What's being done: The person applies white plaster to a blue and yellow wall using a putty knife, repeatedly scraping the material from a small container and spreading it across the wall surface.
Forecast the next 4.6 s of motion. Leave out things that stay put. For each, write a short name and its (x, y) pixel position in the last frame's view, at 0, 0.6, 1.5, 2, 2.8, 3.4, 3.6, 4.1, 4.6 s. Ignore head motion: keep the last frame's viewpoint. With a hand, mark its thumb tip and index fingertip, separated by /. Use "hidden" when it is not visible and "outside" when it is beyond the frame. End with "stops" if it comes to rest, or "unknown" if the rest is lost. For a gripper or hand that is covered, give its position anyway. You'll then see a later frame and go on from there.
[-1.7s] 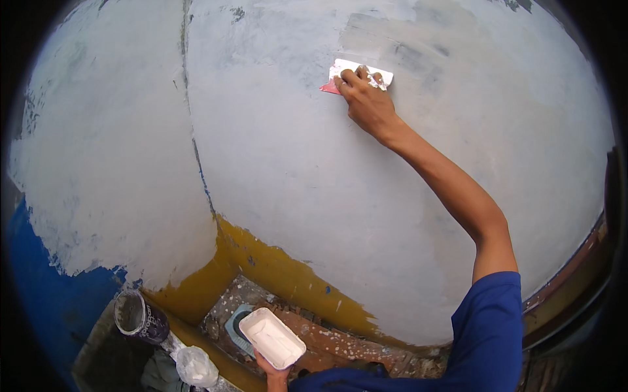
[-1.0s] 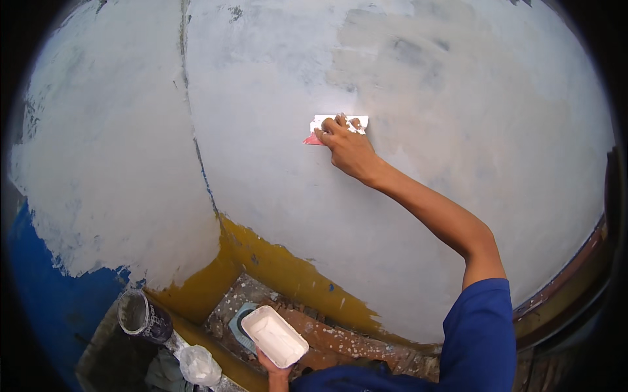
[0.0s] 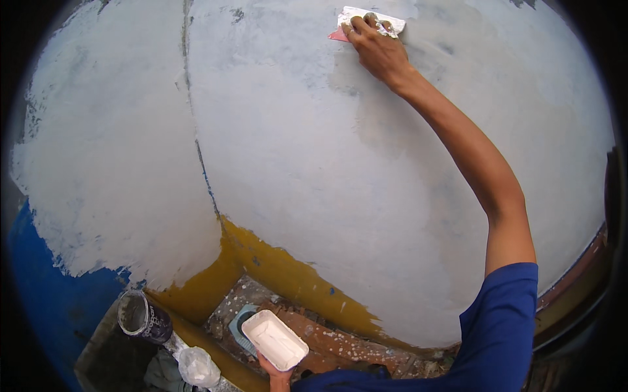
red plaster-covered putty knife: (368, 25) (364, 37) (373, 14) (344, 121) (354, 104) (356, 155) (371, 53) (344, 102) (380, 74)
right hand: (367, 40)/(345, 24) (366, 51)/(350, 41) (366, 25)/(358, 20) (341, 136)/(328, 122) (351, 121)/(337, 106) (358, 173)/(341, 159) (372, 69)/(351, 55) (339, 117)/(328, 106) (376, 94)/(367, 78)

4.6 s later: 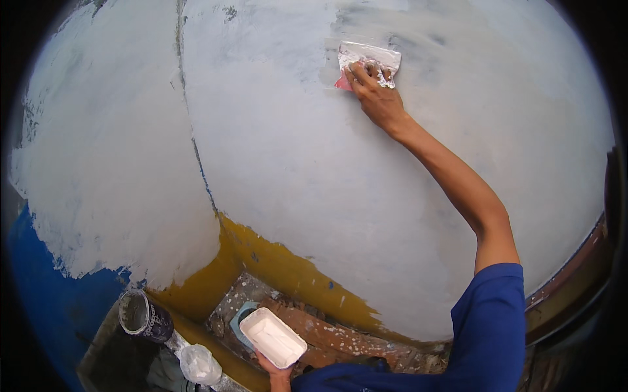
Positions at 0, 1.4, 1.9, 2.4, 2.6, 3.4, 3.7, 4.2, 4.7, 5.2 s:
red plaster-covered putty knife: (368, 67) (336, 116) (387, 85) (381, 43) (357, 90) (317, 311) (312, 331) (326, 305) (313, 328) (326, 303)
white rectangular plaster tray: (273, 338) (281, 334) (276, 333) (281, 331) (282, 333) (292, 339) (288, 345) (301, 346) (282, 334) (290, 333)
left hand: (255, 344)/(265, 329) (261, 341)/(273, 326) (257, 341)/(270, 325) (272, 342)/(273, 323) (268, 339)/(273, 325) (272, 351)/(282, 332) (270, 356)/(278, 337) (276, 359)/(282, 339) (265, 342)/(273, 327) (271, 342)/(282, 324)
right hand: (364, 87)/(354, 71) (331, 131)/(325, 122) (386, 110)/(372, 90) (380, 60)/(363, 40) (358, 103)/(340, 89) (322, 306)/(314, 298) (313, 328)/(309, 317) (328, 302)/(330, 292) (326, 337)/(316, 329) (337, 313)/(325, 306)

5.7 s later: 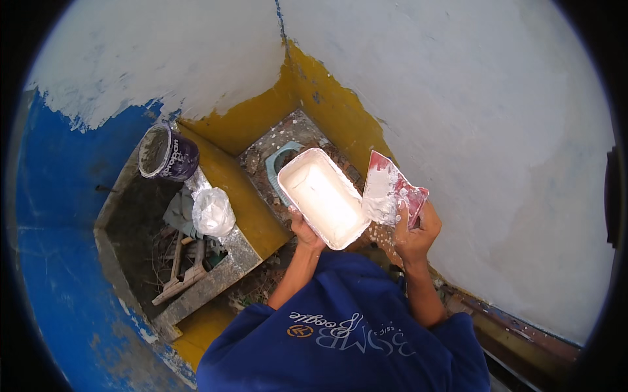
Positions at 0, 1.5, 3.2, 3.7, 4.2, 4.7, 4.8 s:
red plaster-covered putty knife: (392, 192) (342, 200) (325, 207) (345, 191) (365, 196) (380, 190) (392, 189)
white rectangular plaster tray: (324, 198) (342, 215) (330, 204) (327, 202) (354, 201) (367, 192) (369, 193)
left hand: (293, 209)/(312, 183) (314, 216)/(333, 192) (302, 203)/(320, 188) (297, 199)/(320, 178) (325, 195)/(348, 183) (337, 188)/(356, 171) (342, 188)/(358, 170)
right hand: (404, 206)/(407, 195) (346, 208)/(345, 201) (330, 217)/(334, 211) (346, 199)/(350, 193) (365, 205)/(370, 204) (386, 200)/(388, 197) (394, 197)/(395, 194)

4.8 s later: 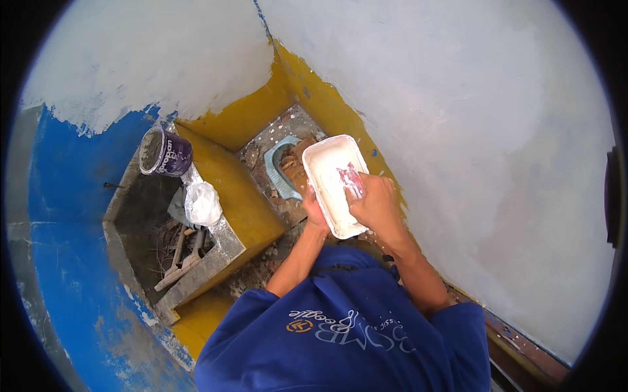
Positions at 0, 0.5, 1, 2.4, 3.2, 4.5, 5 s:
red plaster-covered putty knife: (351, 181) (362, 182) (338, 160) (371, 175) (417, 160) (401, 177) (410, 157)
white rectangular plaster tray: (338, 186) (344, 194) (336, 163) (317, 155) (277, 145) (276, 178) (274, 171)
left hand: (309, 181)/(328, 164) (316, 190)/(335, 170) (310, 156)/(332, 146) (304, 142)/(328, 141) (275, 138)/(296, 137) (270, 168)/(295, 168) (266, 163)/(293, 167)
right hand: (352, 190)/(356, 187) (362, 191)/(366, 187) (338, 170)/(343, 168) (375, 186)/(381, 173) (424, 166)/(423, 166) (398, 181)/(402, 179) (409, 163)/(413, 163)

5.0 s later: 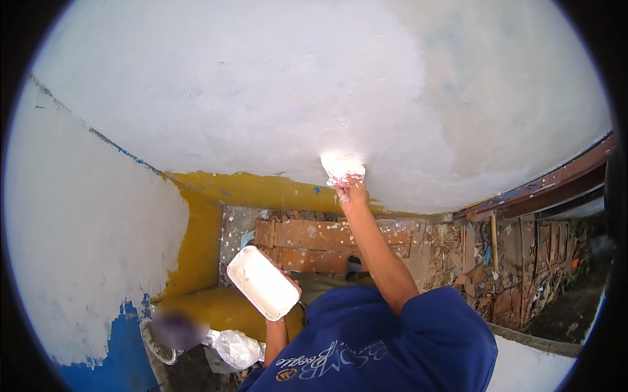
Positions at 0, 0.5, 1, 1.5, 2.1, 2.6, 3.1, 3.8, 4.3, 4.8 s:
red plaster-covered putty knife: (343, 170) (347, 148) (354, 179) (377, 179) (387, 187) (374, 175) (391, 165) (383, 177) (405, 171) (391, 166)
white rectangular plaster tray: (263, 282) (266, 278) (271, 277) (276, 275) (280, 279) (288, 273) (295, 271) (300, 272) (305, 268) (295, 271)
left hand: (251, 281)/(273, 265) (256, 276)/(278, 261) (257, 271)/(280, 258) (259, 270)/(286, 256) (269, 279)/(290, 263) (275, 271)/(298, 255) (279, 269)/(303, 254) (292, 265)/(306, 256) (292, 262)/(311, 252) (282, 266)/(300, 255)
right hand: (347, 174)/(349, 171) (362, 144)/(361, 144) (357, 181)/(360, 179) (384, 183)/(385, 178) (390, 191)/(391, 188) (379, 178)/(382, 179) (397, 164)/(395, 163) (387, 181)/(387, 180) (409, 176)/(408, 170) (401, 164)/(399, 163)

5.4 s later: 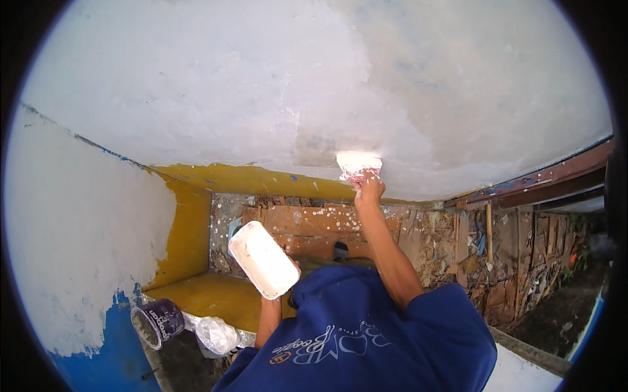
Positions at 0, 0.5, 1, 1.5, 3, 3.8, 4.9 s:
red plaster-covered putty knife: (359, 167) (362, 180) (368, 145) (370, 154) (366, 122) (330, 139) (378, 131)
white rectangular plaster tray: (264, 260) (269, 262) (265, 261) (265, 261) (259, 262) (238, 252) (252, 254)
left hand: (252, 255)/(270, 242) (258, 258)/(277, 249) (253, 255)/(273, 245) (254, 258)/(274, 246) (248, 255)/(265, 243) (228, 249)/(246, 237) (241, 251)/(259, 240)
right hand: (365, 169)/(365, 167) (370, 181)/(370, 176) (380, 152)/(376, 147) (376, 158)/(374, 156) (342, 130)/(356, 118) (329, 152)/(337, 140) (350, 137)/(373, 128)

